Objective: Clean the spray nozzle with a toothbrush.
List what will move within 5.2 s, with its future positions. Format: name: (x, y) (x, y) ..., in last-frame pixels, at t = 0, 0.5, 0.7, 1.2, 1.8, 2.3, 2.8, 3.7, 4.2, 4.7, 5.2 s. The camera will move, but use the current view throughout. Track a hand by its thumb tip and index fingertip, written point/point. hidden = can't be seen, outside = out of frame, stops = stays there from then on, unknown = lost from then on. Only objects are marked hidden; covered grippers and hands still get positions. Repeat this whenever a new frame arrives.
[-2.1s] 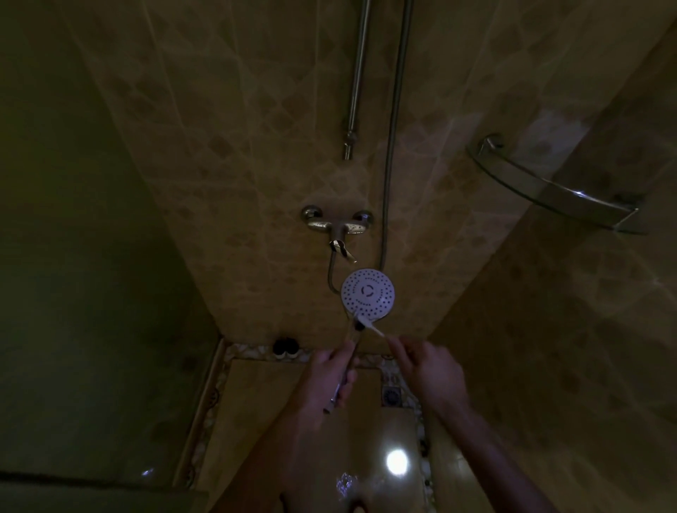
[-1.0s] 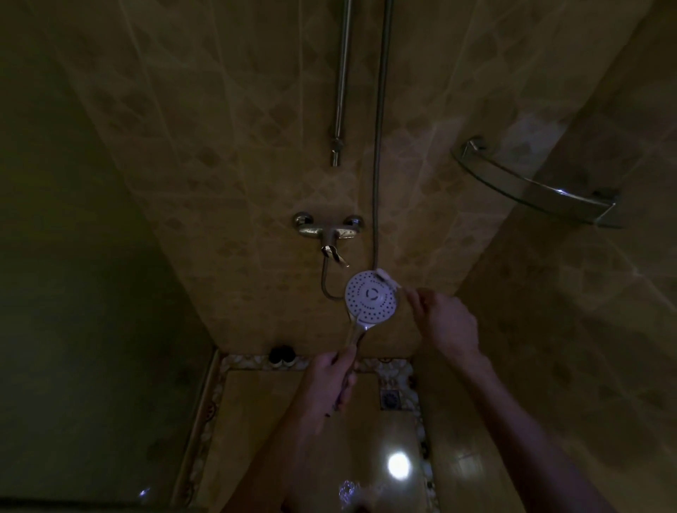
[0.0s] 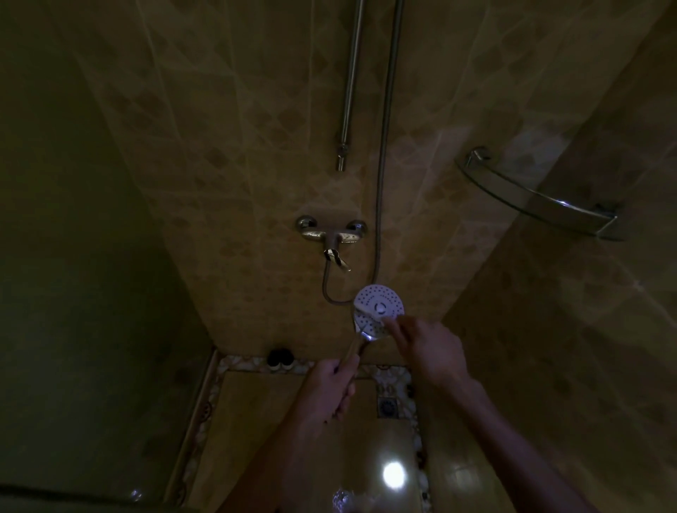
round chrome handheld spray nozzle: (376, 316) (378, 325) (372, 322) (360, 325) (356, 330) (355, 324) (352, 322) (362, 325) (362, 315) (366, 313) (364, 309)
white toothbrush: (379, 318) (400, 303) (370, 328) (366, 319) (376, 309) (360, 316) (357, 318) (386, 301) (362, 325) (364, 330) (376, 322)
left hand: (358, 355)/(354, 383) (361, 364)/(358, 394) (355, 366)/(354, 394) (344, 369)/(343, 398) (340, 374)/(339, 406) (339, 366)/(337, 400) (337, 361)/(333, 397) (344, 365)/(342, 397) (345, 354)/(342, 382) (348, 345)/(346, 377) (347, 345)/(347, 375)
right hand: (388, 317)/(403, 338) (405, 299)/(419, 321) (381, 325)/(400, 342) (378, 318)/(389, 330) (385, 307)/(401, 327) (371, 315)/(386, 331) (367, 314)/(382, 330) (393, 300)/(407, 320) (371, 322)/(392, 337) (373, 326)/(395, 343) (387, 323)/(398, 337)

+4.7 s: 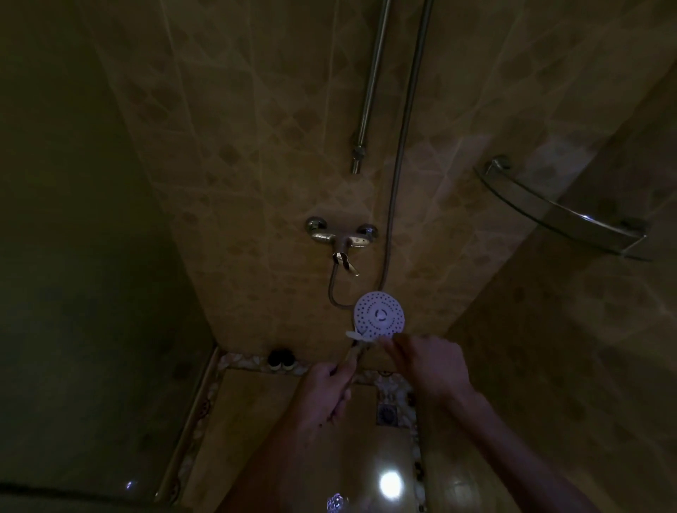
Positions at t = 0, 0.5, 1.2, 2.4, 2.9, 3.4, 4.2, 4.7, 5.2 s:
round chrome handheld spray nozzle: (377, 323) (374, 319) (380, 322) (390, 323) (390, 320) (386, 318) (391, 310) (389, 311) (398, 310)
white toothbrush: (373, 341) (386, 333) (417, 310) (434, 323) (418, 344) (408, 347) (405, 342) (419, 337) (422, 314)
left hand: (356, 356)/(352, 389) (355, 355)/(353, 386) (360, 360)/(356, 392) (368, 364)/(370, 395) (371, 363)/(373, 390) (366, 359)/(370, 388) (371, 350)/(369, 385) (369, 349)/(368, 376) (377, 349)/(376, 384)
right hand: (383, 338)/(405, 356) (399, 335)/(407, 350) (428, 313)/(431, 332) (446, 331)/(441, 344) (434, 356)/(428, 368) (428, 358)/(425, 368) (424, 351)/(419, 361) (435, 344)/(432, 366) (438, 318)/(437, 342)

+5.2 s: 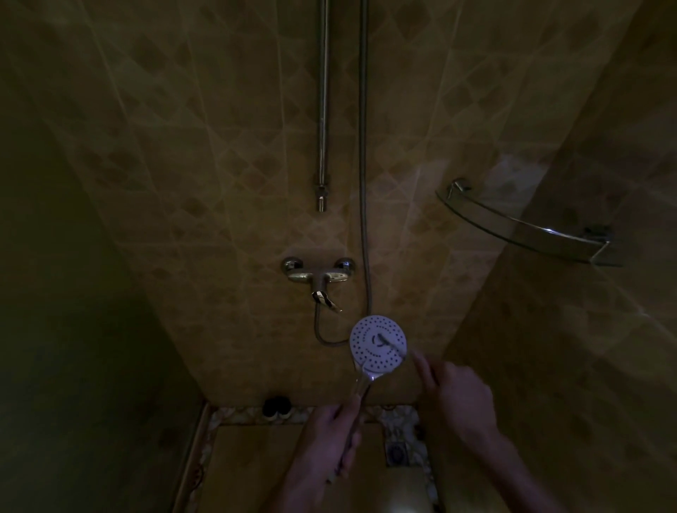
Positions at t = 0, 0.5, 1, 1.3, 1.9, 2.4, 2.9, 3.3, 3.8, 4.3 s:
round chrome handheld spray nozzle: (377, 350) (386, 352) (391, 358) (398, 357) (391, 362) (390, 360) (390, 357) (388, 354) (395, 359) (403, 361)
white toothbrush: (402, 351) (414, 332) (409, 340) (420, 333) (398, 372) (407, 369) (411, 366) (403, 372) (413, 371) (427, 351)
left hand: (359, 396)/(361, 439) (367, 397)/(364, 431) (372, 401)/(372, 435) (378, 401)/(376, 432) (373, 402)/(373, 442) (371, 400)/(373, 432) (371, 397)/(374, 429) (371, 393)/(377, 428) (377, 400)/(379, 432) (382, 406)/(383, 437)
right hand: (417, 355)/(422, 379) (425, 332)/(435, 352) (419, 340)/(434, 358) (431, 329)/(443, 356) (413, 373)/(436, 398) (419, 371)/(434, 399) (425, 372)/(434, 386) (417, 379)/(433, 407) (425, 373)/(437, 396) (438, 352)/(452, 382)

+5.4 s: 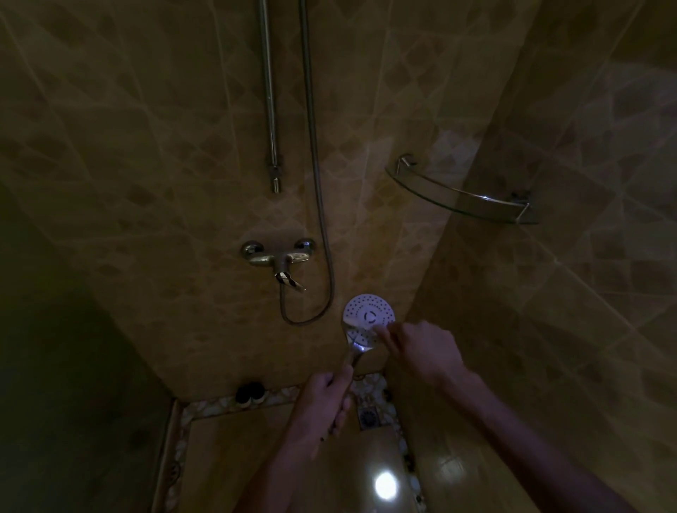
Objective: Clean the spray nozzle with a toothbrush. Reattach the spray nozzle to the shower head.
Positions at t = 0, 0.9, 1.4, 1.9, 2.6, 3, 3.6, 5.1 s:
round chrome handheld spray nozzle: (367, 326) (360, 253) (353, 203) (354, 194) (280, 48) outside outside (214, 242)
white toothbrush: (368, 329) (449, 173) (460, 179) (445, 182) (438, 177) stops
flexible metal shower hose: (320, 215) (320, 215) (320, 215) (320, 215) (320, 215) (320, 215) (329, 175) (331, 400)
left hand: (350, 367)/(353, 390) (354, 295)/(360, 321) (349, 240)/(356, 270) (348, 230)/(354, 259) (280, 109)/(300, 140) outside/(213, 12) outside/(192, 10) (221, 289)/(232, 300)
right hand: (379, 325)/(401, 348) (468, 194)/(461, 195) (474, 187)/(469, 180) (456, 188)/(453, 187) (382, 63)/(380, 61) outside outside (294, 260)/(298, 277)

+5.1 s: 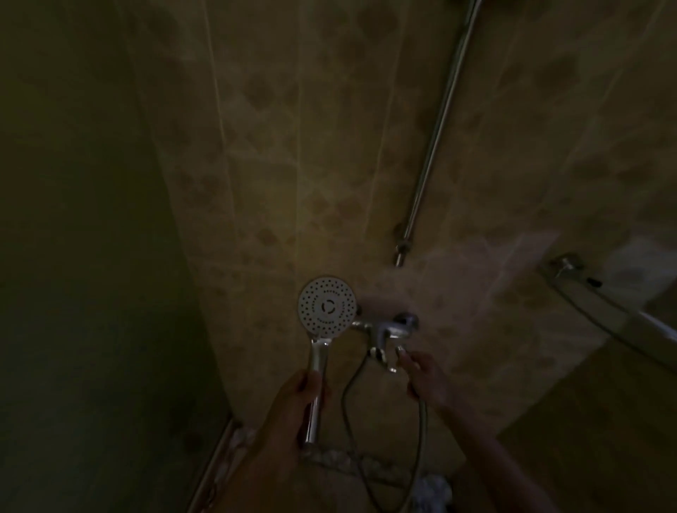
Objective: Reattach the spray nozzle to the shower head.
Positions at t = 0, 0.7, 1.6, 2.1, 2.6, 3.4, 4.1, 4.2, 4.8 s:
round chrome handheld spray nozzle: (326, 316) (304, 385) (309, 389) (309, 396) stops
flexible metal shower hose: (389, 511) (384, 446) (375, 469) (366, 480) (356, 489) (358, 484) (362, 477) (362, 481) (350, 496)
left hand: (320, 373)/(328, 392) (303, 422)/(310, 434) (301, 422)/(306, 433) (301, 432)/(303, 443) (299, 427)/(302, 438) stops
right hand: (400, 350)/(400, 372) (372, 379)/(379, 379) (370, 403)/(377, 405) (345, 396)/(355, 406) (338, 397)/(337, 398) (331, 399)/(341, 412) (326, 388)/(332, 399) (332, 386)/(338, 399) (333, 391)/(341, 403)

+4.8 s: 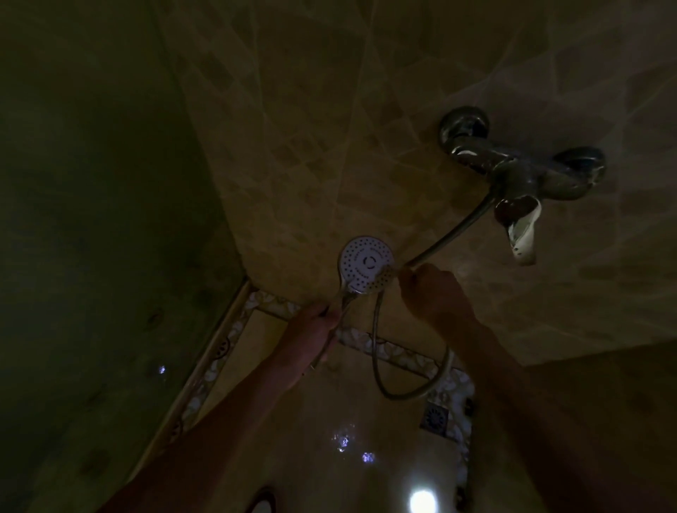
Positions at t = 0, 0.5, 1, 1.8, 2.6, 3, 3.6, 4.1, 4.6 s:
round chrome handheld spray nozzle: (364, 271) (360, 270) (359, 269) (368, 270) (370, 267) (372, 269) (373, 272) (376, 280) (380, 283)
flexible metal shower hose: (381, 386) (387, 386) (376, 385) (392, 380) (390, 374) (399, 377) (389, 386) (396, 389) (396, 402)
left hand: (339, 306)/(339, 326) (336, 302)/(339, 325) (334, 304)/(335, 324) (342, 306)/(343, 324) (344, 303)/(345, 319) (347, 302)/(350, 323) (346, 311)/(347, 327) (349, 318)/(350, 338) (352, 325)/(356, 342)
right hand: (399, 268)/(407, 288) (398, 262)/(403, 281) (386, 260)/(397, 290) (380, 286)/(386, 315) (387, 273)/(402, 297) (380, 283)/(392, 284) (383, 274)/(388, 277) (390, 286)/(397, 297) (382, 294)/(387, 306)

